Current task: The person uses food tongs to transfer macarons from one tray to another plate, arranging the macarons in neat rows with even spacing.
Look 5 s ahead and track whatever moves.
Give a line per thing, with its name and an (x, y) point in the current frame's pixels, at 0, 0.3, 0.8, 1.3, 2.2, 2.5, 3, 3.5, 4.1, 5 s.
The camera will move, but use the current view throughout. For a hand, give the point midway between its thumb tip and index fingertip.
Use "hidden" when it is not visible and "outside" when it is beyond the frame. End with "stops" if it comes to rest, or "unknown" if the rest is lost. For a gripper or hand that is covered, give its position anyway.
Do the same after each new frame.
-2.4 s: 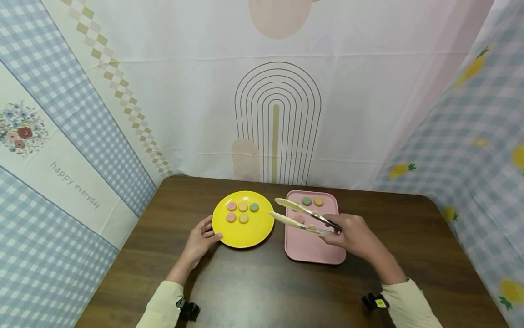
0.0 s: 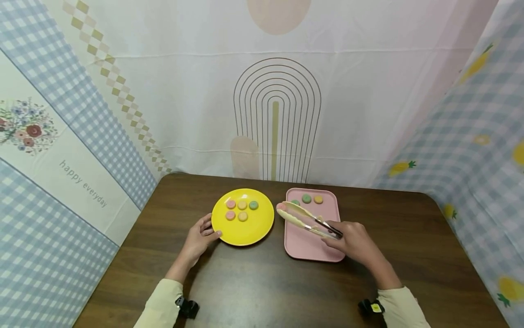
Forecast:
metal tongs with cream tips: (311, 222) (295, 222) (284, 222) (282, 221) (301, 208) (324, 199) (347, 200) (348, 208) (348, 207) (319, 200)
pink macaron: (282, 207) (266, 210) (257, 214) stops
yellow macaron: (318, 199) (318, 199) (318, 199) (318, 199) (318, 199) (318, 199) (318, 199) (318, 199) (319, 198) (289, 188)
right hand: (324, 232) (309, 231) (299, 231) (297, 231) (317, 214) (339, 205) (360, 206) (361, 213) (362, 212) (335, 207)

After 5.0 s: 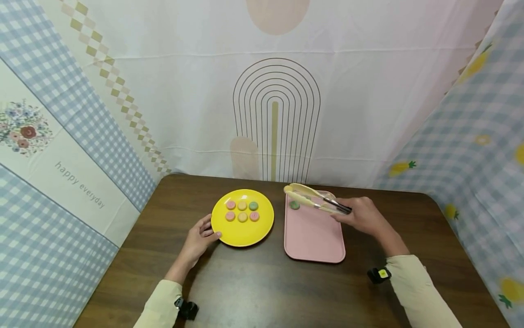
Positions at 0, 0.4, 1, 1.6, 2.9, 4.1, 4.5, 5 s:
metal tongs with cream tips: (318, 200) (288, 210) (259, 225) (257, 229) (321, 199) (334, 203) (334, 202) (321, 196)
yellow macaron: (289, 190) (258, 201) (233, 220) stops
green macaron: (306, 198) (306, 198) (306, 198) (306, 198) (306, 198) (308, 193) (307, 190) (292, 186)
right hand: (334, 208) (304, 215) (277, 229) (272, 232) (337, 203) (347, 208) (347, 208) (336, 203)

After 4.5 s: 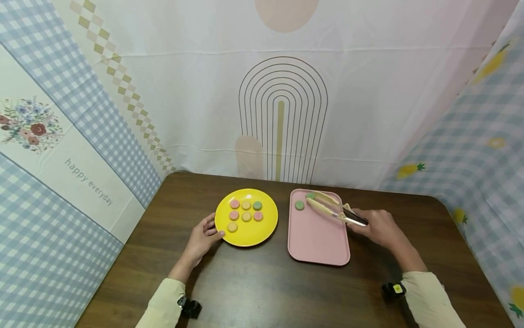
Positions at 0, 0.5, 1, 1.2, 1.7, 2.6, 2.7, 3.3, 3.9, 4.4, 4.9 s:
metal tongs with cream tips: (339, 210) (325, 204) (293, 213) (285, 217) (277, 225) (294, 212) (302, 210) (325, 206) (328, 210) (328, 211) (326, 207)
green macaron: (311, 196) (295, 191) (264, 205) (256, 211) (249, 221) stops
green macaron: (300, 205) (300, 205) (300, 205) (300, 205) (300, 205) (300, 205) (300, 205) (300, 205) (300, 205) (301, 199) (298, 194)
right hand: (352, 217) (340, 211) (311, 219) (300, 222) (293, 230) (310, 219) (317, 218) (339, 212) stops

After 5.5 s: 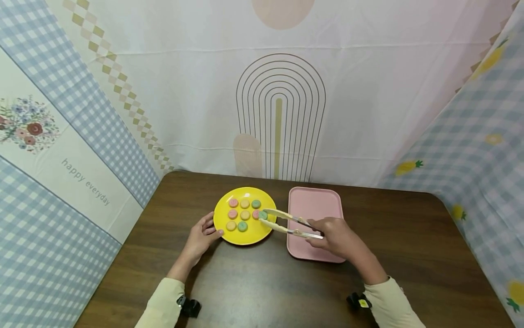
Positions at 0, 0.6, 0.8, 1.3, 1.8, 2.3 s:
metal tongs with cream tips: (293, 225) (286, 231) (285, 231) (311, 226) (358, 213) (392, 222)
green macaron: (263, 215) (256, 224) stops
right hand: (309, 232) (301, 237) (302, 237) (324, 234) (365, 228) (397, 230)

